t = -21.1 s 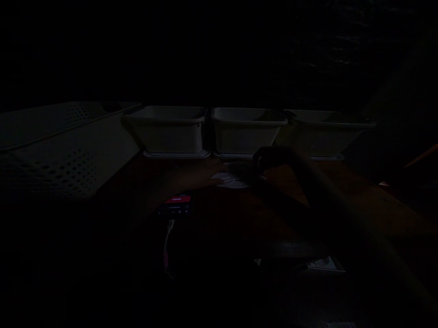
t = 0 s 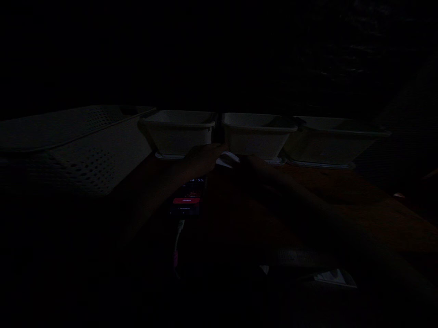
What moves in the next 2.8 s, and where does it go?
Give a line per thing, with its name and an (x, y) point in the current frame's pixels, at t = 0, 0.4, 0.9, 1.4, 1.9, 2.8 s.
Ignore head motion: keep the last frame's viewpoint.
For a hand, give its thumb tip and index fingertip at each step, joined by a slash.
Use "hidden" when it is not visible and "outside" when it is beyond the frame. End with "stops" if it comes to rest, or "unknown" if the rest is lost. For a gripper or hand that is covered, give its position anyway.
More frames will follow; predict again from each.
small white cloth: (228, 159) (233, 160) (225, 162) (212, 158) (185, 153) (178, 121)
left hand: (212, 157)/(227, 152) (228, 166)/(232, 151) (211, 158)/(223, 152) (197, 160)/(207, 149) (181, 156)/(180, 141) (166, 141)/(170, 130)
right hand: (236, 168)/(234, 163) (237, 170)/(234, 163) (234, 169)/(228, 163) (227, 160)/(232, 163) (182, 159)/(190, 162) (184, 122)/(192, 127)

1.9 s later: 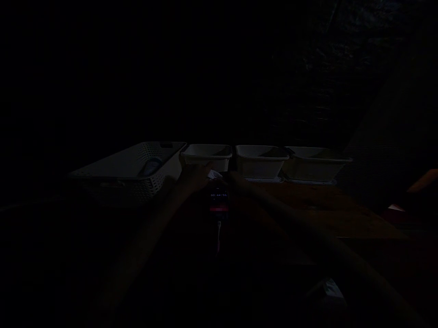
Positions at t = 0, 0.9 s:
small white cloth: (215, 176) (208, 155)
left hand: (213, 178)/(211, 168) (199, 167)/(201, 160)
right hand: (215, 180)/(217, 182) (216, 156)/(218, 158)

